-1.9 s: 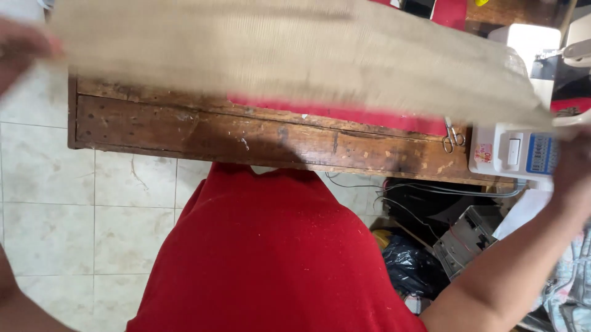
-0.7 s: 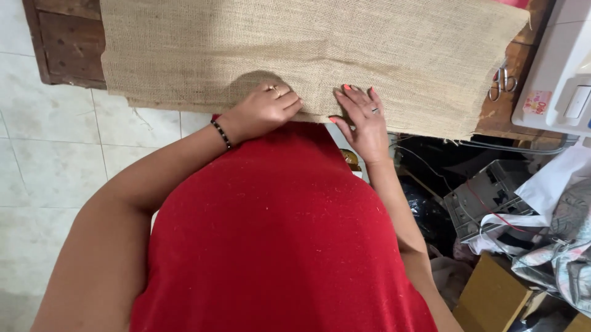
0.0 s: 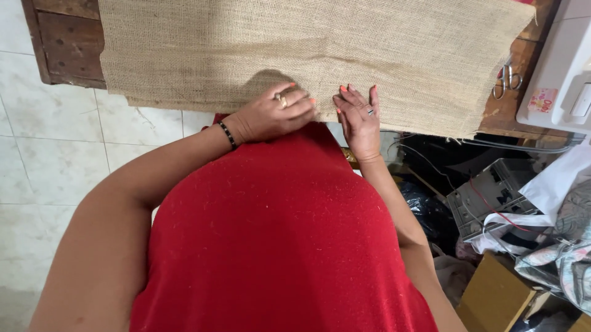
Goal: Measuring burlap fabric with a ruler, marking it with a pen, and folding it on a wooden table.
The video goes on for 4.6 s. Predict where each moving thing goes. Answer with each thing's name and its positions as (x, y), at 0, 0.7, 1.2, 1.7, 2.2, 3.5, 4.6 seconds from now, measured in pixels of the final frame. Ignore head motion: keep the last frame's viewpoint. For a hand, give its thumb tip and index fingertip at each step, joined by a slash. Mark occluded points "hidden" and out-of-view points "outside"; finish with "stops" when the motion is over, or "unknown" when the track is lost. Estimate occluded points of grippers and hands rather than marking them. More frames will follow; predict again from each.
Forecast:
folded tan burlap fabric: (309, 51) (308, 56) (307, 55) (303, 51) (299, 43) (300, 8) (299, 10)
left hand: (307, 117)/(313, 112) (290, 120)/(301, 117) (291, 116)/(305, 112) (307, 89)/(330, 74) (324, 107)/(333, 70) (340, 21)/outside (340, 9)/outside
right hand: (338, 107)/(335, 96) (333, 121)/(330, 113) (334, 121)/(328, 110) (338, 120)/(330, 108) (318, 103)/(334, 70) (309, 43)/outside (331, 15)/outside

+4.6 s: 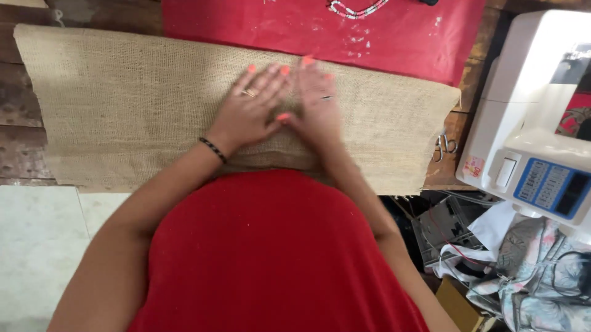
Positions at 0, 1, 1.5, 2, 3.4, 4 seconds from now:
folded tan burlap fabric: (242, 115) (251, 105) (253, 103) (255, 109) (255, 116) (253, 114)
right hand: (273, 118)/(290, 76) (448, 59)/(452, 72) (260, 134)/(272, 90) (390, 138)/(426, 121) (364, 169)/(360, 163) (360, 174)/(359, 166)

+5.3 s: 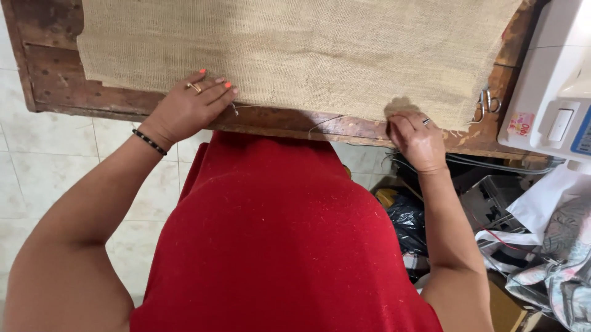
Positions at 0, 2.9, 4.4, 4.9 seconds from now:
folded tan burlap fabric: (295, 44) (304, 43) (298, 44) (262, 45)
right hand: (391, 123)/(390, 119) outside (359, 42)/(360, 29) outside

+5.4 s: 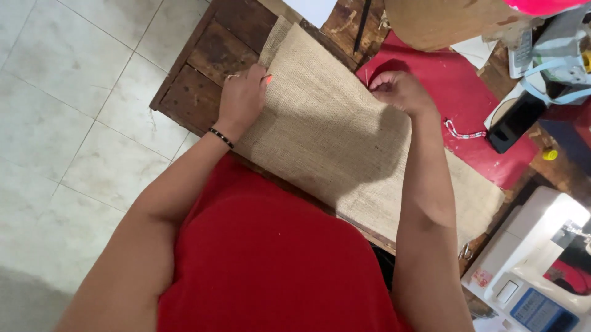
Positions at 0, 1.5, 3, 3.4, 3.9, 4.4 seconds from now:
folded tan burlap fabric: (356, 143) (379, 155) (383, 164) (380, 166) (378, 161) (378, 149)
left hand: (269, 83)/(261, 82) (341, 131)/(353, 106) (296, 148)/(286, 105) (278, 169)/(295, 150) (254, 135)/(272, 132) (286, 93)/(274, 90)
right hand: (372, 98)/(370, 90) (307, 137)/(339, 104) (432, 244)/(459, 244) (414, 248)/(434, 236) (426, 248)/(424, 237) (434, 220)/(445, 232)

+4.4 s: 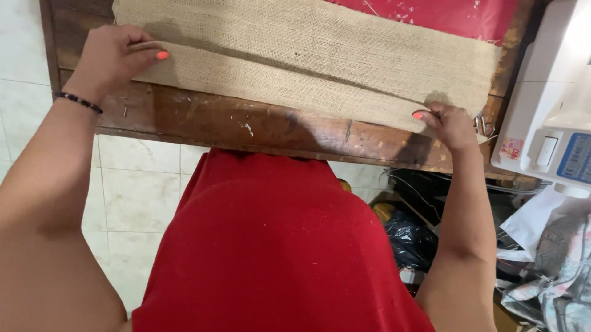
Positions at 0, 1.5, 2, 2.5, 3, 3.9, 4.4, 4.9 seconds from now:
folded tan burlap fabric: (305, 65) outside outside outside outside (328, 10) outside (294, 85)
left hand: (165, 55)/(153, 58) outside outside outside outside outside outside (132, 116)/(143, 121)
right hand: (417, 115)/(437, 122) outside (566, 5)/(590, 29) (563, 4)/outside (567, 11)/(579, 43) (524, 54)/(502, 70) (587, 68)/(575, 46) (404, 150)/(404, 149)

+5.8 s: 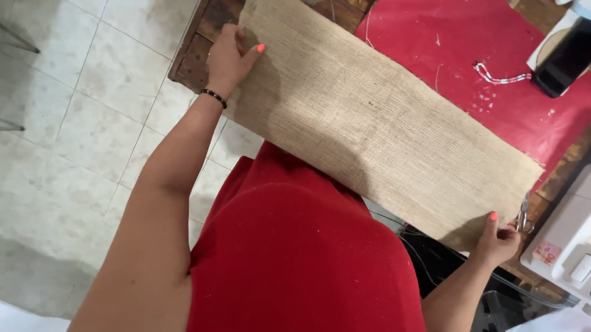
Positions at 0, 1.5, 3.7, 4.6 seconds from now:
right hand: (495, 210)/(501, 228) (508, 210)/(505, 208) (485, 301)/(452, 304) (474, 222)/(509, 225)

